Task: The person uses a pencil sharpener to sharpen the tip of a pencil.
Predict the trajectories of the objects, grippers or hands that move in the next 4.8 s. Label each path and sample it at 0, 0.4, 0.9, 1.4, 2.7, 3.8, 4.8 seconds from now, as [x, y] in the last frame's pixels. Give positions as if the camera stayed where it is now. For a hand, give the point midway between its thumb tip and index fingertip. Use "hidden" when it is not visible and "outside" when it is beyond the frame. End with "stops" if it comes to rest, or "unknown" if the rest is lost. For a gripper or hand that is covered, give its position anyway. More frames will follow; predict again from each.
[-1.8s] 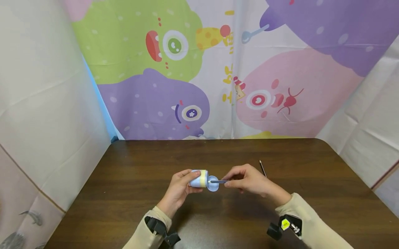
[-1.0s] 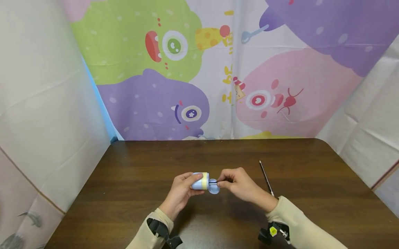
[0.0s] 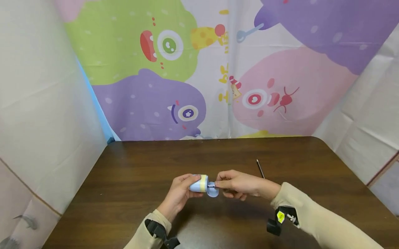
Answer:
black striped pencil: [224, 187] [220, 181] [219, 182] [221, 185] [219, 182] [218, 181] [220, 185]

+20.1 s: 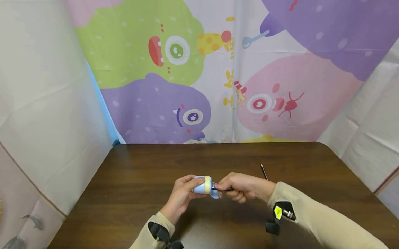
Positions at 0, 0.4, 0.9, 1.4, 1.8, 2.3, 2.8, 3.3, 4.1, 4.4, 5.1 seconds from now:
right hand: [215, 188] [218, 188] [224, 183] [218, 186] [213, 186] [212, 185] [218, 181] [216, 182] [213, 180] [217, 182] [218, 186]

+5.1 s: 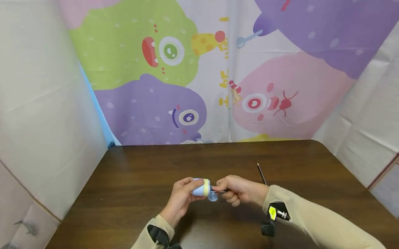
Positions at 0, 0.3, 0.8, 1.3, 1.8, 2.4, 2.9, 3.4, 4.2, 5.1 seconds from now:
light blue pencil sharpener with yellow band: [203, 187] [199, 185] [199, 185] [199, 185] [202, 182] [201, 179] [198, 178] [202, 181] stops
black striped pencil: [226, 192] [223, 188] [223, 189] [223, 187] [225, 184] [225, 181] [222, 180] [225, 183] [224, 182] [226, 185]
right hand: [215, 186] [211, 186] [212, 184] [213, 184] [216, 180] [217, 177] [213, 179] [212, 181] [212, 182] [218, 181]

